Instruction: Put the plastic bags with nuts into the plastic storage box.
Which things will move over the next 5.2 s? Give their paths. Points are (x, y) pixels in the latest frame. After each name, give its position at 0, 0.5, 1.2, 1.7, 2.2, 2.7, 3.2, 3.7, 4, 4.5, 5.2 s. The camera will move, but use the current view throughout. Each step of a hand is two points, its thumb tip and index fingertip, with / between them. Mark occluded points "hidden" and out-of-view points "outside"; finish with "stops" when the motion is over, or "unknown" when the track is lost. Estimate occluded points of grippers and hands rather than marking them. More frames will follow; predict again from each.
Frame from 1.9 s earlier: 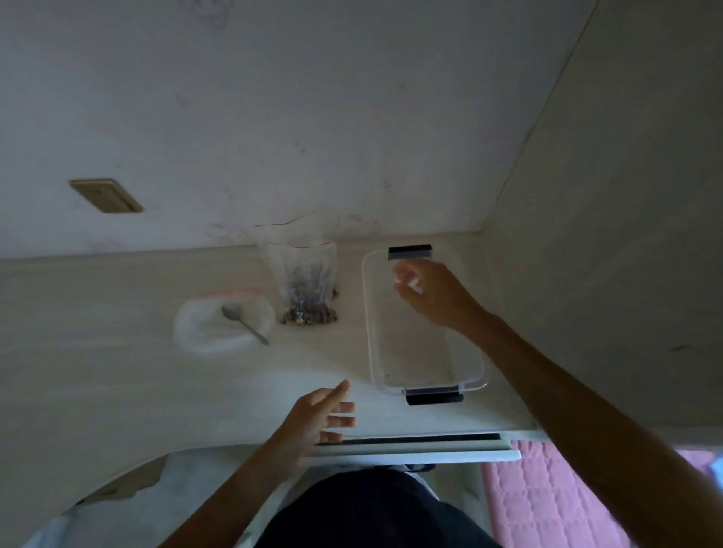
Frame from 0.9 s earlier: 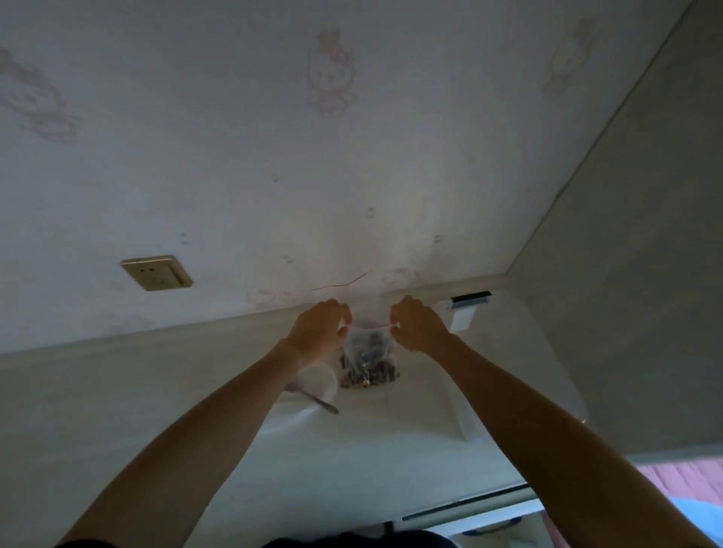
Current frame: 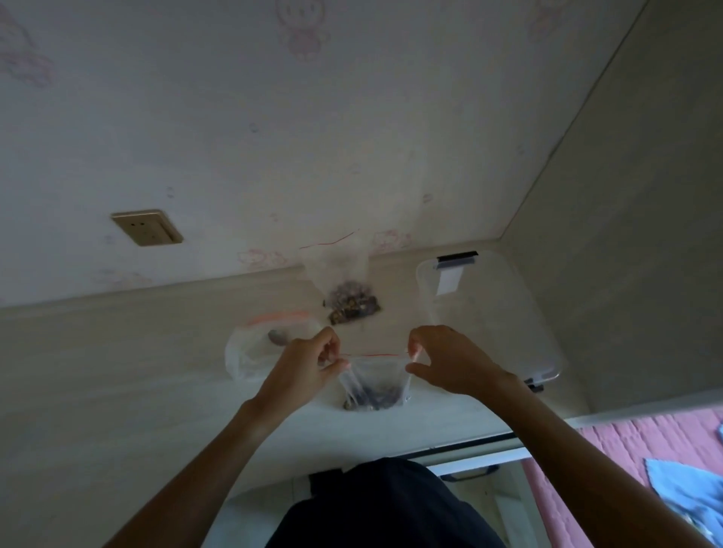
zip bag of nuts with red seal: (376, 383) (373, 385) (374, 384) (372, 386) (371, 383) (366, 376) (359, 384) (351, 375) stops
zip bag of nuts with red seal: (345, 282) (345, 282) (345, 282) (345, 282) (345, 282) (345, 282) (345, 282) (345, 282) (345, 282) (344, 287) (353, 322)
left hand: (350, 363)/(336, 356) (341, 365)/(329, 341) (339, 355)/(343, 352) (338, 356)/(345, 357) (340, 354)/(345, 357) (326, 352)/(331, 356) (316, 375)/(321, 380) (298, 333)/(304, 335) (308, 287)/(299, 278) (315, 269)/(314, 270) (331, 305)/(335, 307)
right hand: (405, 365)/(411, 355) (361, 365)/(362, 347) (348, 352)/(352, 348) (346, 350)/(350, 353) (359, 348)/(363, 354) (399, 350)/(403, 351) (404, 370)/(403, 369) (388, 306)/(391, 314) (355, 266)/(365, 254) (359, 257)/(368, 257) (372, 315)/(378, 309)

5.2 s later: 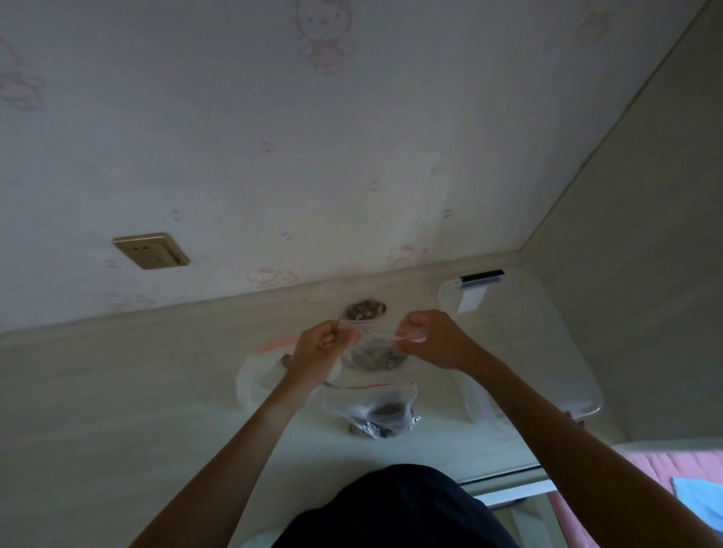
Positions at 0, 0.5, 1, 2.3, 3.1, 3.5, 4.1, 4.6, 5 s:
zip bag of nuts with red seal: (374, 350) (373, 350) (371, 354) (376, 355) (370, 357) (364, 357) (369, 354) (369, 368) (371, 370)
left hand: (351, 334)/(354, 334) (343, 332)/(345, 331) (348, 333)/(352, 332) (358, 336)/(361, 333) (357, 332)/(356, 333) (351, 331)/(351, 333) (337, 329)/(341, 337) (338, 354)/(339, 361) (317, 358)/(333, 373)
right hand: (395, 344)/(401, 337) (381, 330)/(385, 328) (352, 332)/(359, 331) (367, 333)/(367, 332) (365, 325)/(368, 332) (372, 325)/(379, 334) (411, 326)/(415, 332) (411, 348)/(417, 354) (401, 347)/(413, 357)

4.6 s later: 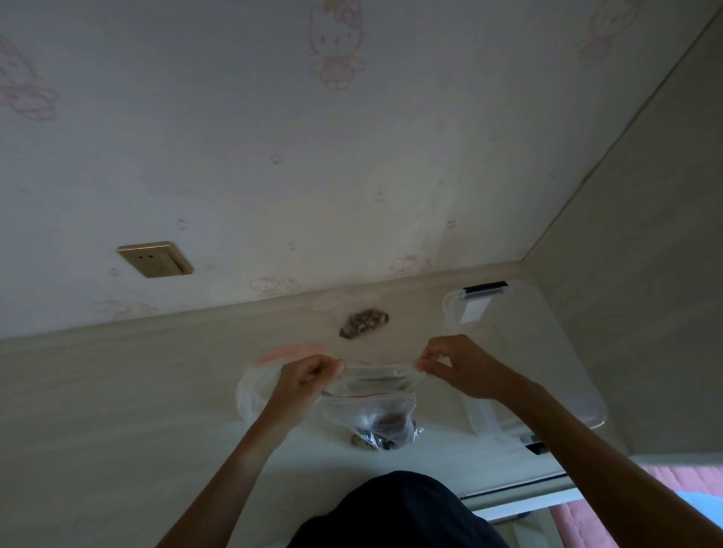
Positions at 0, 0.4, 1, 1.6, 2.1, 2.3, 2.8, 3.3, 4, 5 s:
small clear zip bag of nuts: (358, 315) (358, 315) (358, 315) (366, 326) (370, 340) (368, 346) (365, 348) (364, 347) (370, 341) (373, 371)
left hand: (342, 365)/(344, 372) (321, 369)/(338, 384) (333, 301)/(333, 312) (341, 298)/(343, 297) (354, 332)/(355, 329) (361, 336)/(365, 332) (359, 333)/(361, 329) (359, 330)/(360, 331) (348, 327)/(348, 329) (362, 426)/(354, 371)
right hand: (416, 360)/(421, 366) (407, 359)/(417, 369) (364, 291)/(382, 287) (374, 310)/(380, 307) (390, 332)/(393, 329) (373, 329)/(374, 328) (368, 329)/(368, 330) (366, 325)/(366, 327) (398, 324)/(398, 328) (408, 369)/(408, 372)

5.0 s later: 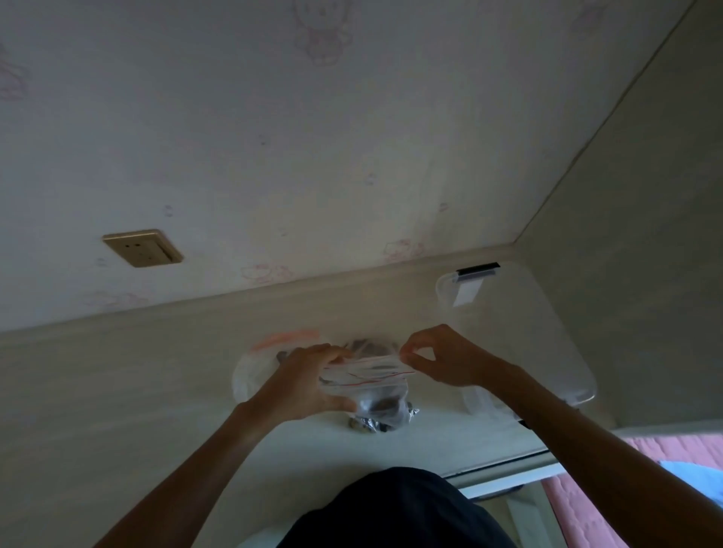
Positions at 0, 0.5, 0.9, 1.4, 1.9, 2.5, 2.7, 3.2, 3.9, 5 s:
clear plastic storage box with black latches: (514, 341) (514, 341) (514, 341) (514, 341) (514, 341) (514, 341) (517, 349) (623, 496) outside hidden
zip bag of nuts with red seal: (378, 406) (379, 398) (399, 363) (537, 295) (499, 363) (520, 364) stops
zip bag of nuts with red seal: (371, 375) (376, 376) (392, 351) (509, 284) hidden hidden hidden hidden hidden hidden
small clear zip bag of nuts: (368, 354) (369, 358) (393, 340) (524, 276) hidden hidden hidden hidden hidden hidden
left hand: (359, 407)/(349, 355) (354, 373)/(346, 376) (366, 317)/(369, 331) (500, 236)/(492, 261) (474, 318)/(473, 314) (490, 270)/(476, 246) (496, 267)/(473, 286) (565, 379)/(554, 384) outside unknown
right hand: (403, 351)/(403, 355) (399, 366)/(397, 362) (443, 315)/(433, 331) (580, 237)/(566, 239) (513, 317)/(507, 300) (573, 364)/(608, 346) (559, 395)/(553, 406) outside unknown

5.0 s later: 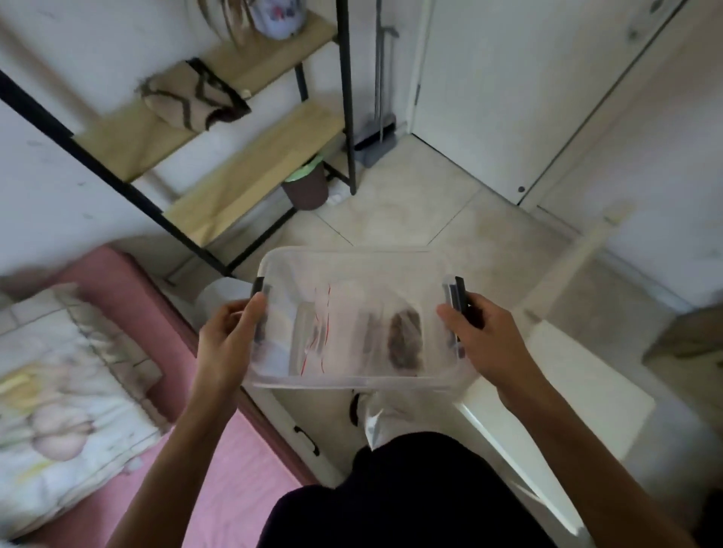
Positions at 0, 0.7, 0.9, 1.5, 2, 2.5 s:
clear plastic storage box with black latches: (359, 320) (402, 148) (409, 101) outside outside outside
left hand: (259, 297)/(262, 304) (335, 116)/(334, 131) (346, 79)/(345, 92) outside outside outside
right hand: (441, 305)/(441, 310) (469, 157)/(469, 157) (471, 106)/(471, 105) outside outside outside

